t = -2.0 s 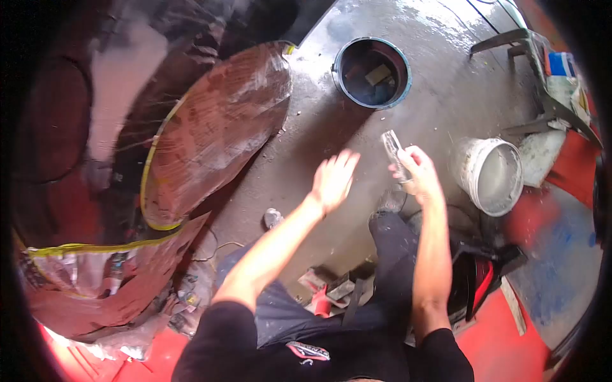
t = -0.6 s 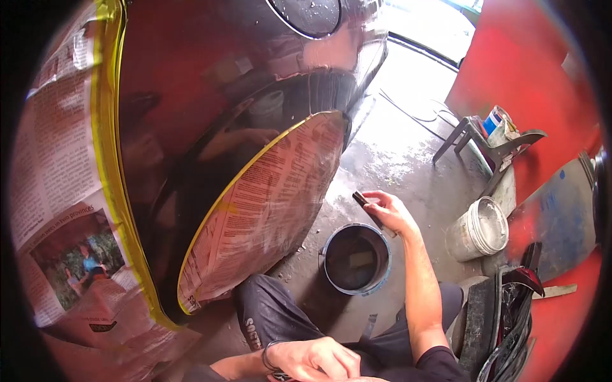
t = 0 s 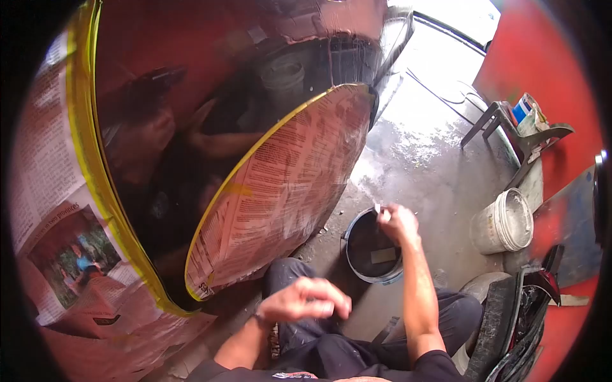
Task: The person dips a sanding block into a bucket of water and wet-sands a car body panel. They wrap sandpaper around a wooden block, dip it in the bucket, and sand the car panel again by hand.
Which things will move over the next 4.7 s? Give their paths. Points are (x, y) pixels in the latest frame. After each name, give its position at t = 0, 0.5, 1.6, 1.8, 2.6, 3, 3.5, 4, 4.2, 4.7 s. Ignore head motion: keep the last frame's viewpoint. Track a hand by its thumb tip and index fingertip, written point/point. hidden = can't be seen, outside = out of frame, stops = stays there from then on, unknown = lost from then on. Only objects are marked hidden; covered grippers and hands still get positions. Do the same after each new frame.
sandpaper-wrapped sanding block: (381, 211) (343, 21) (381, 14) (351, 19) (377, 34) (379, 42) (387, 46) (345, 43) (334, 28) (386, 30)
left hand: (323, 317)/(335, 315) (317, 259)/(318, 251) (241, 36)/outside (256, 53)/(268, 13) (291, 54)/outside (293, 45)/outside (295, 47)/outside (305, 47)/outside (311, 46)/outside (319, 45)/outside
right hand: (379, 214)/(381, 210) (332, 34)/(360, 14) (366, 25)/(378, 9) (361, 41)/(370, 17) (372, 55)/(376, 28) (381, 65)/(379, 51) (390, 61)/(388, 46) (368, 53)/(356, 42) (366, 48)/(350, 37) (390, 45)/(386, 31)

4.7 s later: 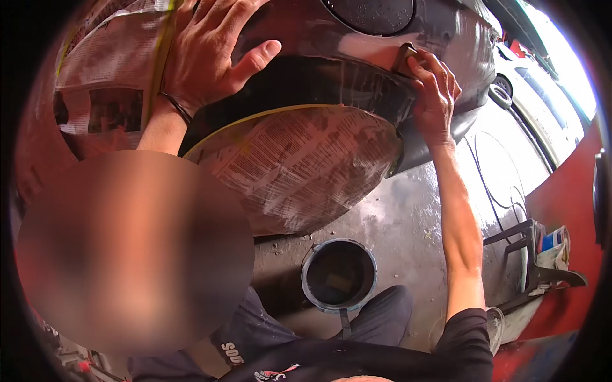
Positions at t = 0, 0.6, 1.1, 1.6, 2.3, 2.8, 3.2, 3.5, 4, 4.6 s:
sandpaper-wrapped sanding block: (404, 60) (294, 50) (332, 185) (346, 244) (400, 95) (350, 259) (346, 267) (344, 266) (337, 267) (334, 271)
left hand: (280, 36)/outside (257, 32)/outside (244, 39)/(229, 9) (270, 35)/outside (232, 188)/(238, 159) outside (255, 372)/(257, 374) (276, 368)/(295, 366) (318, 353)/(331, 347) (329, 344)/(338, 337)
right hand: (408, 77)/(399, 58) (314, 71)/(294, 56) (339, 243)/(336, 236) (347, 242)/(350, 233) (390, 109)/(409, 87) (346, 267)/(356, 252) (343, 279)/(349, 265) (341, 279)/(347, 265) (336, 282)/(339, 267) (336, 279)/(336, 266)

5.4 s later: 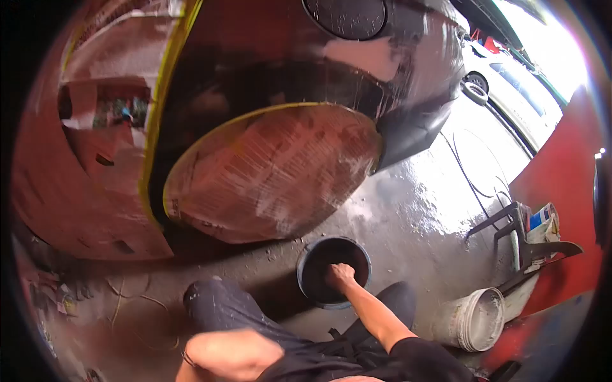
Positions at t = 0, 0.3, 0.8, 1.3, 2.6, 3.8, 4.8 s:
sandpaper-wrapped sanding block: (331, 274) (359, 179) (322, 46) (391, 64) (394, 44) (400, 41) (373, 68)
left hand: (277, 371)/(291, 365) (264, 149)/(279, 129) (270, 13)/outside (288, 25)/(300, 1) (288, 27)/outside (294, 30)/(299, 0) (298, 36)/(302, 1)
right hand: (327, 275)/(330, 271) (355, 187)/(361, 166) (314, 65)/(330, 37) (379, 73)/(394, 59) (382, 62)/(393, 41) (392, 50)/(399, 36) (371, 79)/(386, 64)

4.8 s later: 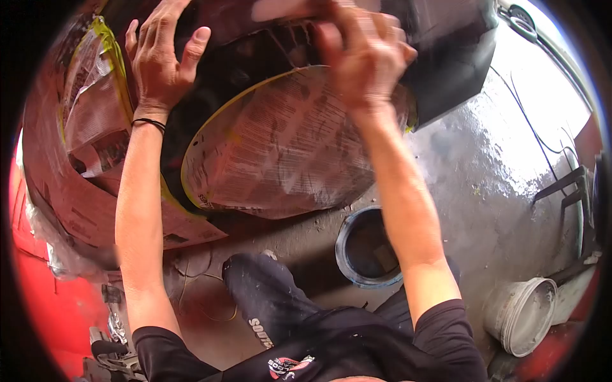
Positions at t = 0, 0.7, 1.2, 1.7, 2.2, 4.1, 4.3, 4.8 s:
sandpaper-wrapped sanding block: (323, 10) (294, 7) outside outside (255, 11) (349, 3) (380, 78) (341, 222)
left hand: (203, 27)/outside (200, 26)/outside (193, 24)/outside (181, 28)/outside (176, 29)/(159, 1) (180, 37)/(165, 2) (228, 68)/(231, 14) (364, 28)/outside
right hand: (329, 23)/outside (286, 32)/(290, 2) (324, 6)/outside (290, 13)/outside (297, 22)/(258, 15) (366, 33)/(348, 13) (390, 103)/(377, 79) (348, 238)/(344, 220)

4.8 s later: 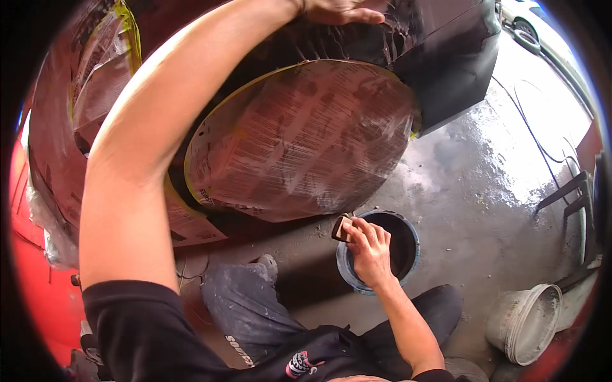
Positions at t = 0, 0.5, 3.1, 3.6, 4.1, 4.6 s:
sandpaper-wrapped sanding block: (343, 228) (410, 207) (371, 245) (388, 246) (403, 237) outside
left hand: (378, 14)/outside (342, 198)/(343, 189) (279, 53)/(301, 1) (359, 71)/(366, 22) (337, 278)/(348, 261) (339, 278)/(351, 260)
right hand: (351, 245)/(348, 225) (406, 225)/(417, 205) (368, 248)/(371, 241) (376, 250)/(388, 244) (400, 236)/(411, 226) outside

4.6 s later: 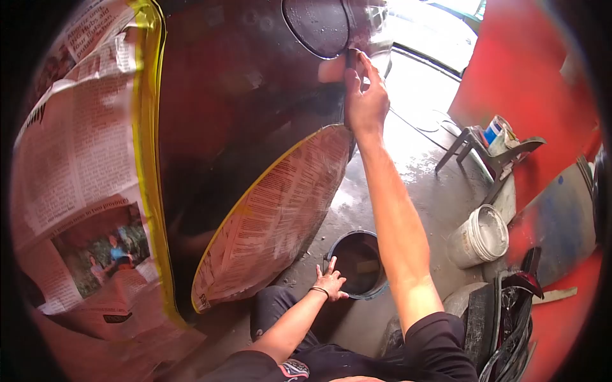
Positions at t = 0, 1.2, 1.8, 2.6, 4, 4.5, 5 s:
sandpaper-wrapped sanding block: (353, 63) (347, 67) (340, 70) (353, 64) (346, 58) (362, 73) (342, 74)
right hand: (350, 70)/(360, 54) (338, 74)/(354, 61) (334, 83)/(350, 64) (350, 76)/(360, 61) (337, 70)/(352, 54) (354, 80)/(362, 75) (335, 92)/(349, 73)

